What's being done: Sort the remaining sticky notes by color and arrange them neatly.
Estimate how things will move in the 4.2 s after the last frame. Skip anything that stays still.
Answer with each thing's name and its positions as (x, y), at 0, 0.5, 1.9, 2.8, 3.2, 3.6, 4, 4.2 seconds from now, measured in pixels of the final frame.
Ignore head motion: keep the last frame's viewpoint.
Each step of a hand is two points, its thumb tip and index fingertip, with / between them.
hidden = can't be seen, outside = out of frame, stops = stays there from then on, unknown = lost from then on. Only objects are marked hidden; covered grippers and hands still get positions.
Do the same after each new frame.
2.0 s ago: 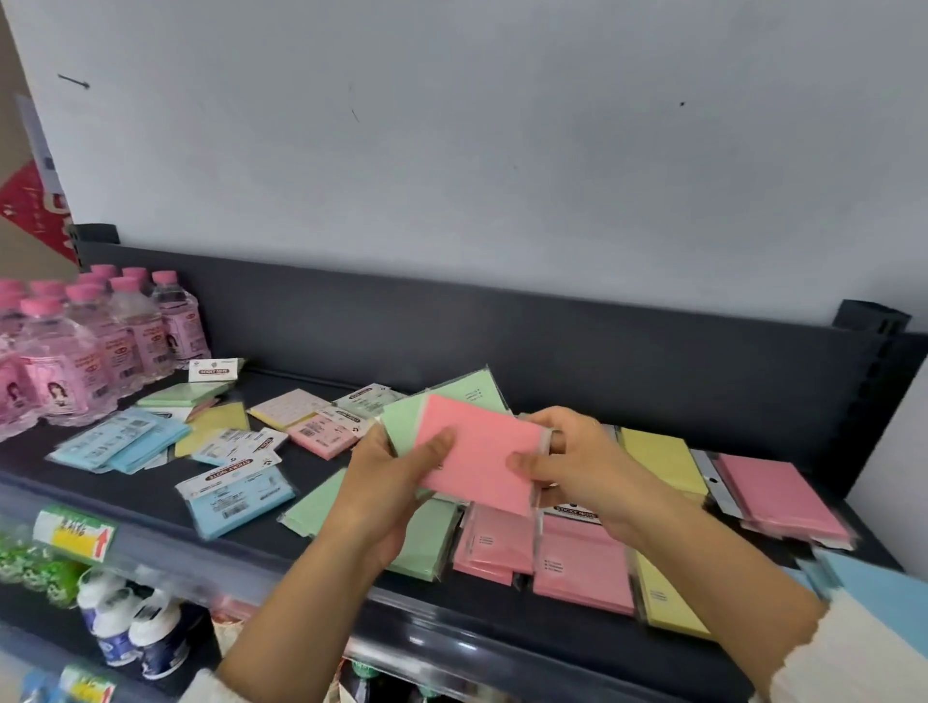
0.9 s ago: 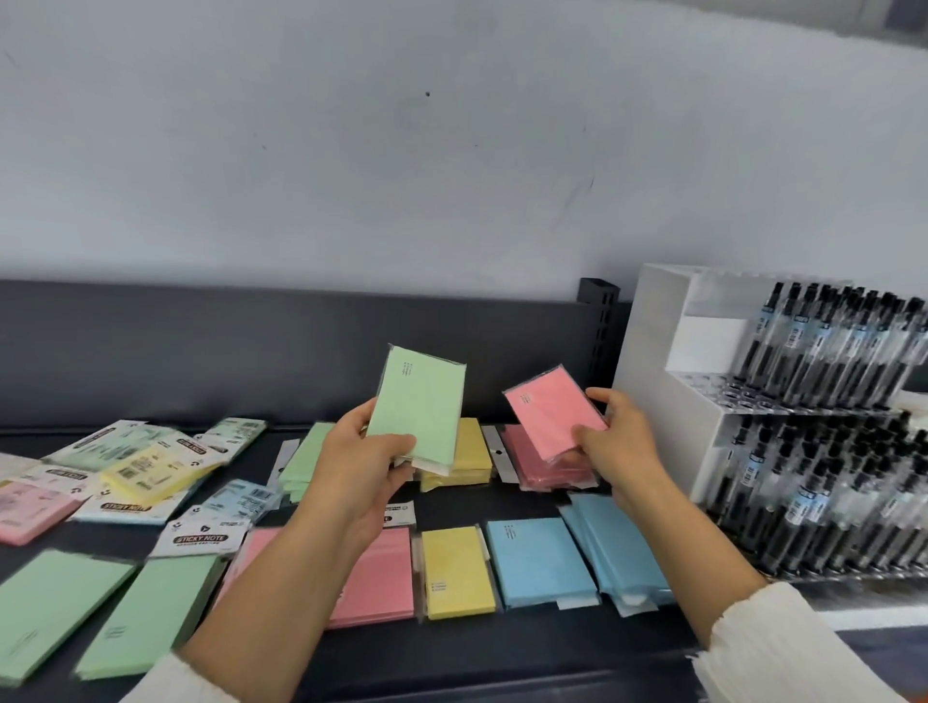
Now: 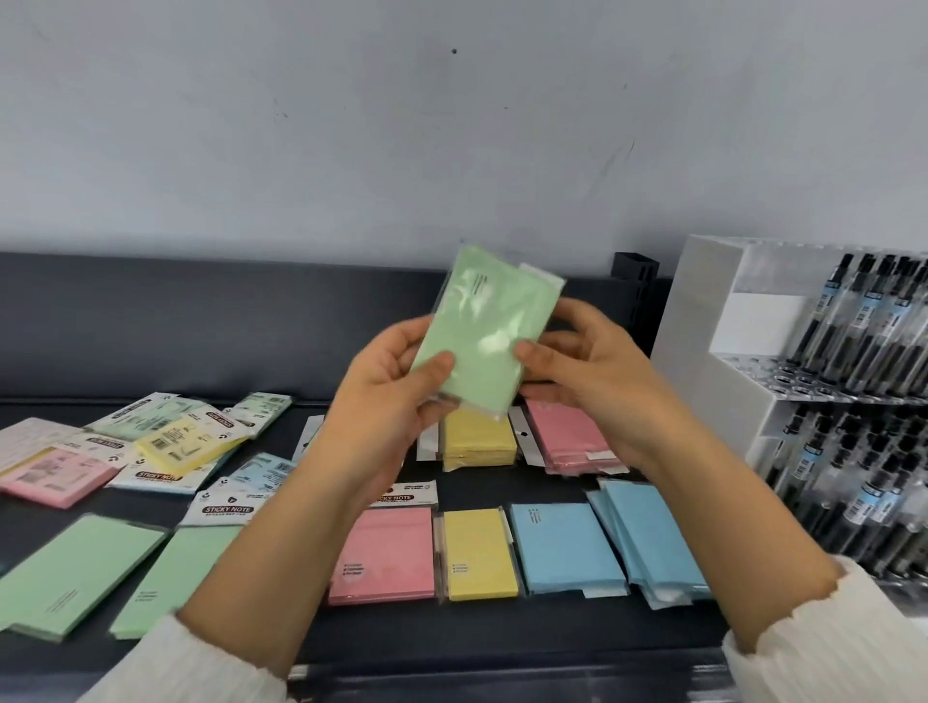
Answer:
rectangular green sticky note pack: (487, 329) (352, 371) (358, 423) stops
left hand: (448, 359)/(455, 326) (296, 402)/(300, 382) outside outside outside outside outside outside
right hand: (513, 344)/(519, 302) (367, 369)/(370, 354) outside outside outside outside outside outside

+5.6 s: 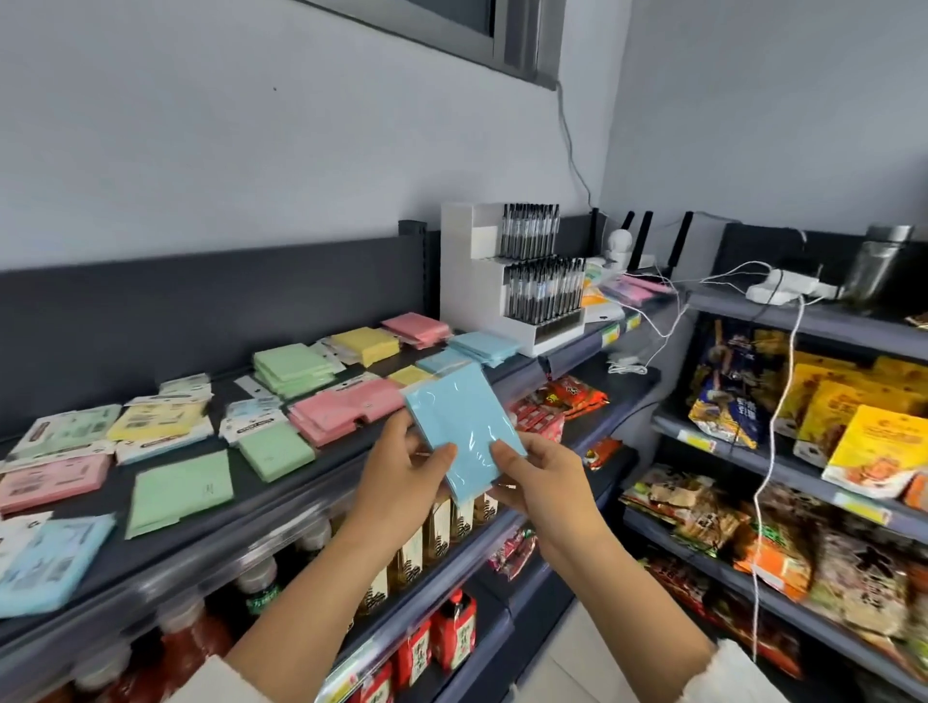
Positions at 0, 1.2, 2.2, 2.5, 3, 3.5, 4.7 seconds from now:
large blue sticky note pack: (464, 431) (478, 329) hidden hidden hidden hidden hidden
left hand: (451, 443)/(435, 408) (475, 327)/(458, 316) (196, 434)/(174, 422) outside outside outside outside
right hand: (493, 444)/(487, 439) (497, 335)/(497, 320) (322, 405)/(296, 399) (90, 515)/(45, 505) outside outside outside

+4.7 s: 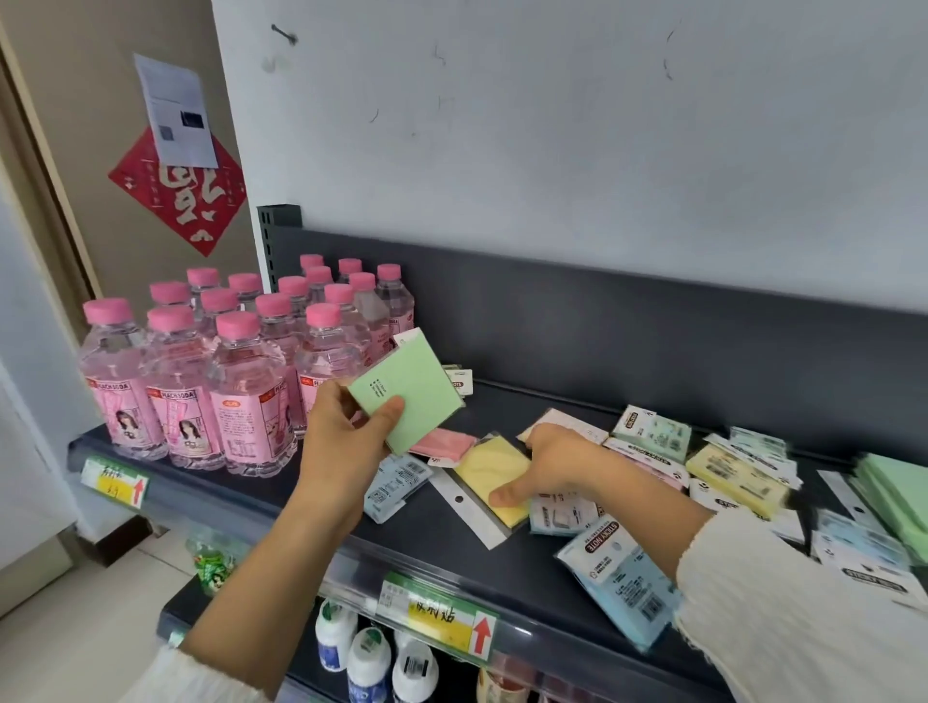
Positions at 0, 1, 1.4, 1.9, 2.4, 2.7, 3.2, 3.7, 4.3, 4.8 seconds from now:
square green sticky note pack: (407, 394) (506, 374) (559, 412) (710, 523) outside outside outside outside outside outside
large yellow sticky note pack: (496, 477) (663, 406) (786, 550) outside outside hidden outside outside outside outside
left hand: (395, 396)/(378, 382) (495, 379)/(490, 369) (543, 424)/(541, 417) (683, 545)/(674, 530) (919, 681)/(904, 653) outside outside outside outside outside
right hand: (490, 503)/(527, 462) (704, 406)/(694, 405) (844, 580)/(828, 571) outside unknown

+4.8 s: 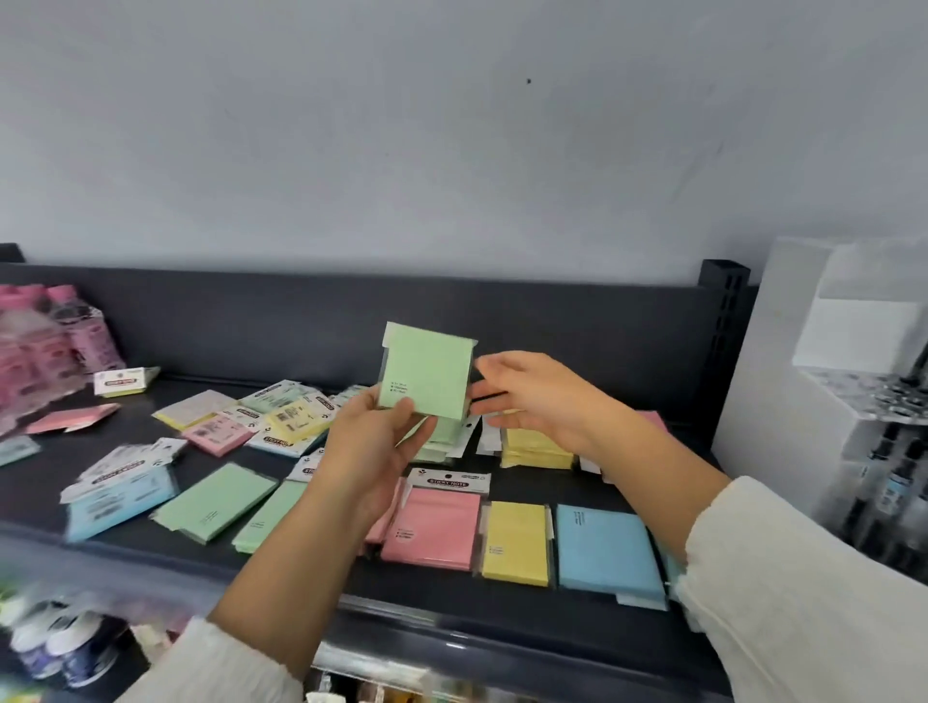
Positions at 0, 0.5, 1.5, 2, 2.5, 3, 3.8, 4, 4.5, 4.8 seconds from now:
square green sticky note pack: (426, 371) (442, 322) (238, 462) (260, 456) (239, 488) (235, 484) stops
square blue sticky note pack: (119, 502) (119, 502) (119, 502) (119, 502) (119, 502) (119, 502) (98, 486) (114, 435) outside outside
wide green sticky note pack: (215, 502) (215, 502) (236, 516) (232, 499) hidden hidden hidden hidden hidden hidden
left hand: (409, 404)/(416, 384) (327, 374)/(331, 359) (188, 506)/(195, 488) (166, 449)/(192, 430) (212, 493)/(178, 508) (155, 490)/(171, 456) outside outside outside outside
right hand: (474, 364)/(466, 366) (466, 329)/(460, 321) (245, 450)/(257, 411) (276, 436)/(270, 400) (247, 472)/(265, 428) (233, 469)/(235, 446) (90, 503)/(124, 469) (124, 432)/(135, 446) outside/(8, 400) (97, 345)/(101, 341)

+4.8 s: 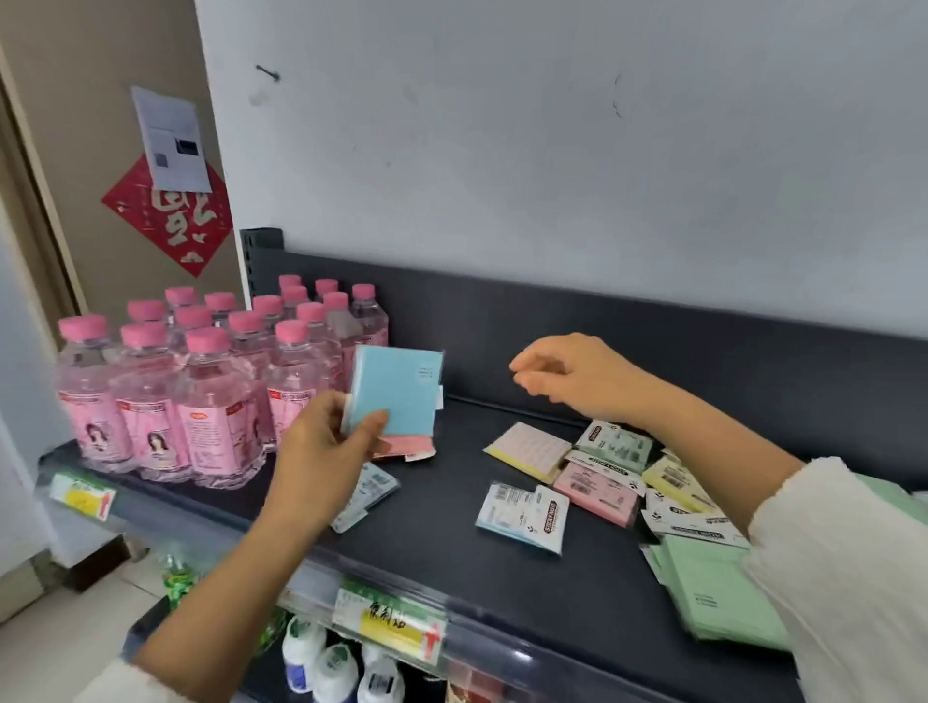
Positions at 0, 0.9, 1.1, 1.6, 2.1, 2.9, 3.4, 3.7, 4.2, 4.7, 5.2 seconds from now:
square blue sticky note pack: (396, 391) (436, 371) (451, 386) (530, 473) (609, 533) outside outside outside outside outside outside
orange-patterned sticky note pack: (528, 451) (559, 402) (579, 406) (642, 522) (688, 694) outside outside outside outside outside outside
left hand: (380, 412)/(367, 413) (434, 386)/(439, 377) (450, 403)/(462, 392) (538, 494)/(550, 484) (627, 573)/(640, 552) outside outside outside outside outside outside
right hand: (518, 377)/(507, 370) (590, 388)/(582, 409) (617, 409)/(589, 411) (640, 579)/(662, 533) (719, 696)/outside outside outside outside outside outside outside

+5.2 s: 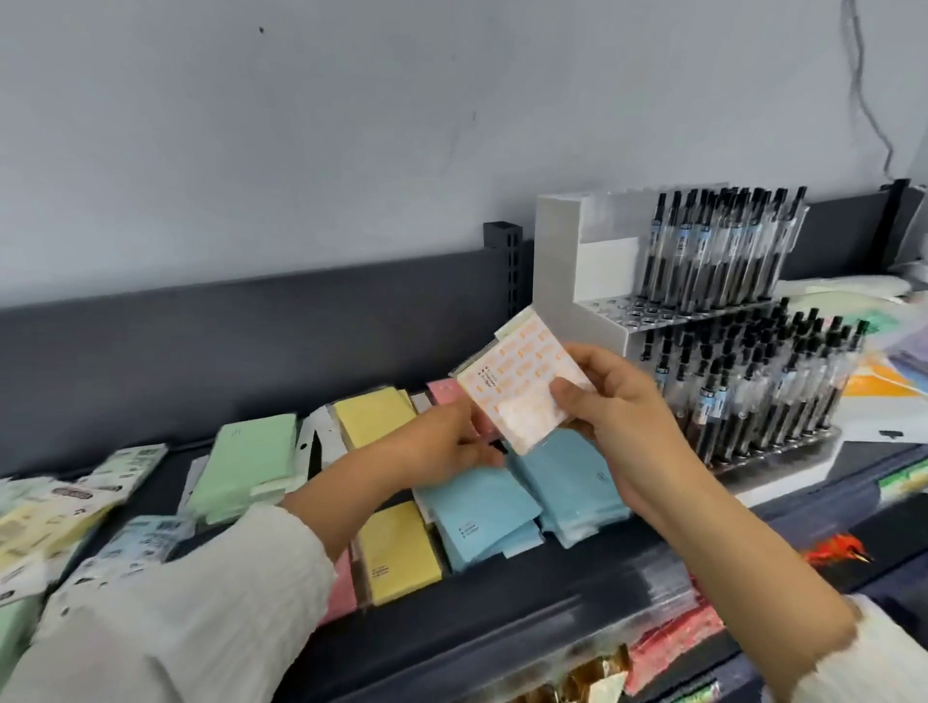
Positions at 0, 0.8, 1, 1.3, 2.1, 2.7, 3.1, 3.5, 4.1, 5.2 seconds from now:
orange-patterned sticky note pack: (523, 381) (486, 390) (481, 392) (469, 400) outside outside outside outside outside (123, 485)
small yellow sticky note pack: (36, 528) (36, 528) (36, 528) (36, 528) (20, 527) (8, 527) (37, 486) (136, 420) (5, 497) hidden
left hand: (503, 459)/(490, 435) (489, 514)/(485, 454) (487, 507)/(480, 442) (395, 414)/(410, 394) outside outside outside outside outside (95, 489)/(70, 466)
right hand: (550, 380)/(540, 349) (507, 385)/(500, 359) (502, 384)/(493, 361) (489, 391)/(482, 366) (129, 505)/(107, 485) outside/(31, 497) (16, 466)/(13, 457) (137, 400)/(133, 377) (28, 477)/outside (173, 451)/(155, 443)

